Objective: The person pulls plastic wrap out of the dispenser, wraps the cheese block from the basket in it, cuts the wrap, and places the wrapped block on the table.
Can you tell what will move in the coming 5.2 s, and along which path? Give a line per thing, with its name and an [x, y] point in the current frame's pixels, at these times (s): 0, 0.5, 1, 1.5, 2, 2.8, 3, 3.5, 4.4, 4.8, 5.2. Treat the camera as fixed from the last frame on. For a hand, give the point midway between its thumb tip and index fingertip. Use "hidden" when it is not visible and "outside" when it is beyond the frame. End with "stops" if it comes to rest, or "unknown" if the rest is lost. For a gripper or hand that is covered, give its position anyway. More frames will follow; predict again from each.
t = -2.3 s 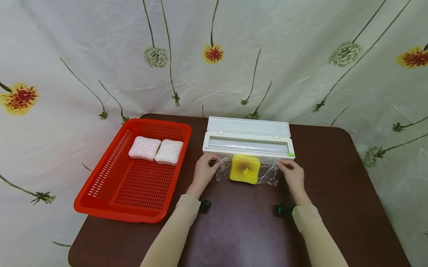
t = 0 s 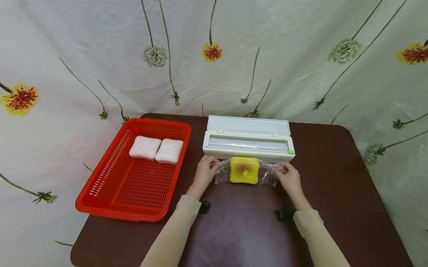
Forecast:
yellow cheese block: [244, 171] [244, 176] [245, 191] [245, 193] [245, 192] [246, 194] stops
clear plastic wrap sheet: [245, 172] [245, 176] [246, 191] [246, 194] [246, 193] [245, 195] [244, 195] [243, 190] stops
left hand: [213, 164] [210, 165] [208, 179] [208, 182] [208, 181] [230, 211] [232, 216] [235, 215] [232, 204] [231, 199] [228, 193]
right hand: [266, 168] [267, 172] [270, 188] [269, 194] [269, 194] [257, 218] [249, 222] [241, 216] [236, 208] [237, 208] [237, 203]

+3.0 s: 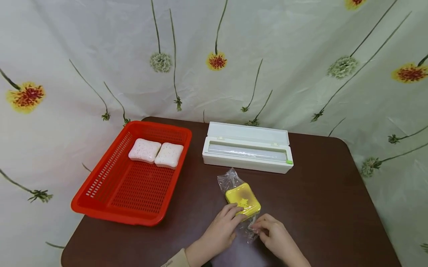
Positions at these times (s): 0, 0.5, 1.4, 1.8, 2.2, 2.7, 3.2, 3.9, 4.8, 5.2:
left hand: [230, 223] [232, 222] [230, 211] [230, 206] [226, 199] [224, 196] [223, 190] [225, 184] [231, 188] [232, 193]
right hand: [247, 229] [239, 223] [234, 215] [235, 215] [235, 210] [240, 200] [240, 196] [239, 192] [234, 195] [234, 196]

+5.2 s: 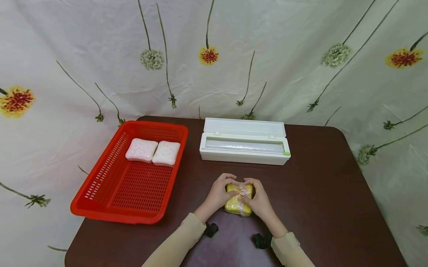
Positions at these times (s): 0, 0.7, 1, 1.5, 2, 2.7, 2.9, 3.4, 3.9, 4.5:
yellow cheese block: [239, 200] [240, 199] [240, 198] [239, 197] [240, 197] [245, 190] [249, 191] [247, 192] [251, 190] [282, 189]
clear plastic wrap sheet: [239, 200] [240, 199] [240, 198] [239, 197] [240, 197] [245, 190] [249, 191] [247, 192] [251, 190] [282, 189]
left hand: [230, 188] [232, 192] [232, 193] [222, 180] [227, 180] [228, 176] [232, 182] [230, 181] [233, 179] [222, 173]
right hand: [232, 190] [232, 193] [233, 193] [231, 206] [227, 213] [252, 190] [257, 188] [256, 184] [248, 190] [281, 187]

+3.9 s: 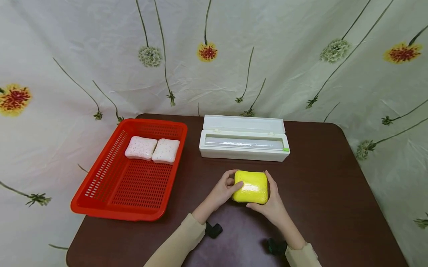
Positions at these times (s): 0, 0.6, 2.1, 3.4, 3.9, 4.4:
yellow cheese block: [251, 187] [282, 185] [317, 177] stops
clear plastic wrap sheet: [251, 187] [282, 185] [317, 177] stops
left hand: [233, 176] [222, 170] [219, 169] [205, 139] [205, 140] [204, 136]
right hand: [248, 187] [281, 183] [282, 174] [267, 143] stops

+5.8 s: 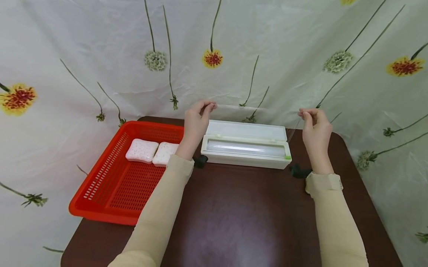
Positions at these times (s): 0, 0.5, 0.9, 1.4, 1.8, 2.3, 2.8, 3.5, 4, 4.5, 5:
clear plastic wrap sheet: [253, 126] [256, 117] [258, 112] [259, 121] [256, 141] [256, 164] [254, 174] [247, 198] [245, 199] stops
left hand: [206, 104] [205, 88] [204, 78] [202, 92] [197, 121] [193, 154] [192, 174] [194, 222] [198, 231] [198, 234] [199, 235]
right hand: [294, 111] [305, 98] [314, 91] [323, 109] [323, 143] [319, 175] [313, 192] [285, 229] [278, 237] [273, 240] [272, 240]

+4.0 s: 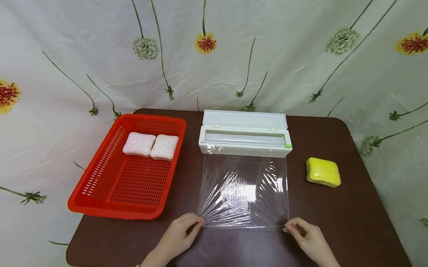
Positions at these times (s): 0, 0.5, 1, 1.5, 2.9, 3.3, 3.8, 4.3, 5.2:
left hand: [196, 224] [197, 227] [198, 227] [198, 229] [140, 142] [143, 137] [154, 145] [155, 147] [148, 138]
right hand: [277, 227] [273, 230] [272, 230] stops

